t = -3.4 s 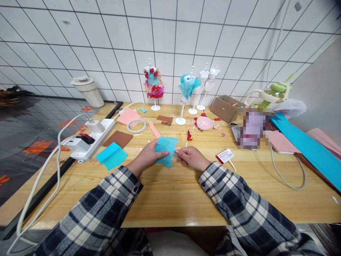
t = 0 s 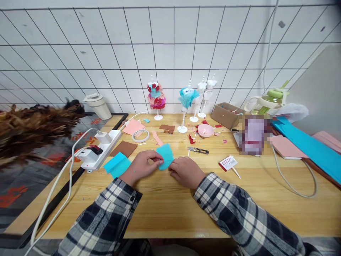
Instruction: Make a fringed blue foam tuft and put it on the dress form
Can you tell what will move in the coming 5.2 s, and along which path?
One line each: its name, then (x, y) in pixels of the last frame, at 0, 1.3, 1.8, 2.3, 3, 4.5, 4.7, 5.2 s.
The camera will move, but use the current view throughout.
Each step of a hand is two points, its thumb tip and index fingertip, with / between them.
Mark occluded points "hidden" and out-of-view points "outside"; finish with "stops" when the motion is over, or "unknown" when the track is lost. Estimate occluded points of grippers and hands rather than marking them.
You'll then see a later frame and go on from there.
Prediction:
blue crepe sheet for tuft: (165, 156) (171, 156) (172, 158) (171, 159) (172, 163) (172, 164) (171, 161) (171, 153)
left hand: (162, 161)/(163, 160) (167, 167)/(169, 168) (168, 167)/(169, 168) (168, 166)/(170, 168) (169, 166)/(170, 169) (169, 165)/(169, 166) (170, 165)/(171, 165) (172, 156)/(173, 153)
right hand: (171, 174)/(171, 171) (174, 167)/(174, 168) (174, 166)/(175, 167) (174, 166)/(176, 167) (175, 166)/(177, 168) (170, 168)/(170, 166) (172, 166)/(173, 166) (172, 155)/(171, 156)

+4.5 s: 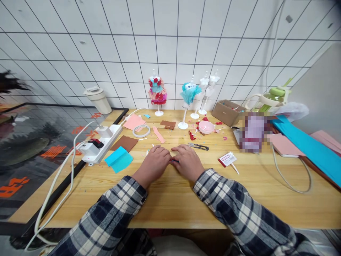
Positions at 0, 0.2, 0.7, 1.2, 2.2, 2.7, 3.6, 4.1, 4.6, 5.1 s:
blue crepe sheet for tuft: (173, 159) (172, 156) (172, 148) (171, 165) (169, 156) (169, 152) (171, 154) (173, 155) (170, 163) (170, 158)
left hand: (170, 160)/(170, 161) (171, 159)/(172, 160) (173, 151)/(174, 148) (174, 156)/(175, 157) (173, 155)/(175, 151) (169, 152)/(170, 152) (172, 155)/(171, 156) (173, 157)/(173, 158) (175, 158)/(176, 158) (172, 154)/(173, 155)
right hand: (171, 163)/(171, 161) (173, 160)/(174, 161) (174, 150)/(172, 151) (173, 154)/(171, 150) (176, 151)/(176, 155) (193, 149)/(194, 150) (177, 157)/(175, 159) (172, 159)/(175, 161) (173, 159)/(176, 160) (174, 159)/(175, 158)

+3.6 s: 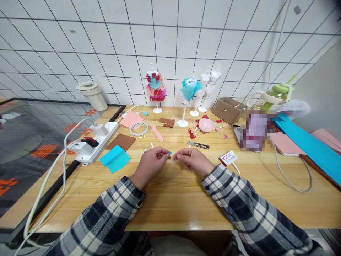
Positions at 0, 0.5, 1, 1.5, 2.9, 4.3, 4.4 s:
blue crepe sheet for tuft: (170, 154) (172, 155) (169, 163) (169, 159) (173, 158) (170, 162) (169, 161)
right hand: (176, 157)/(174, 159) (171, 159)/(174, 161) (172, 159)/(175, 160) (174, 160)/(174, 158) (176, 156)/(185, 135) (172, 158)/(175, 159) (172, 159)/(174, 158)

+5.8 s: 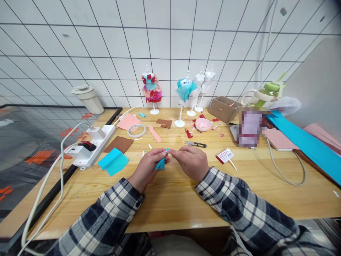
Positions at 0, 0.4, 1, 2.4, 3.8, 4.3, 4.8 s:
blue crepe sheet for tuft: (161, 162) (162, 165) (167, 161) (169, 160) (170, 155) (182, 138) (186, 137)
white mini dress form with blue ruffles: (184, 96) (184, 96) (184, 96) (184, 96) (184, 96) (183, 92) (174, 107)
left hand: (168, 154)/(168, 155) (171, 156)/(171, 159) (170, 157)/(170, 159) (166, 153)/(166, 155) (173, 155)/(170, 154) (187, 104)/(180, 96) unknown
right hand: (177, 157)/(169, 151) (169, 160)/(167, 154) (173, 154)/(174, 154) (173, 156)/(173, 154) (174, 163)/(169, 152) (185, 140)/(182, 141) (186, 140)/(185, 141)

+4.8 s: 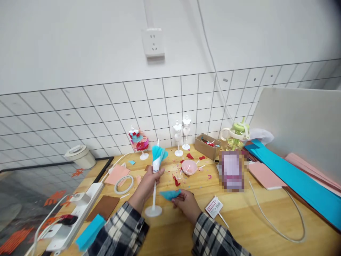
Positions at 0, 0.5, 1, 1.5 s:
blue crepe sheet for tuft: (171, 194) (143, 195) (140, 190) (142, 196)
white mini dress form with blue ruffles: (153, 171) (133, 217) (127, 217) (129, 217)
right hand: (170, 201)/(171, 197) (141, 212)/(151, 197) (138, 205)/(155, 200) (138, 210)/(149, 202)

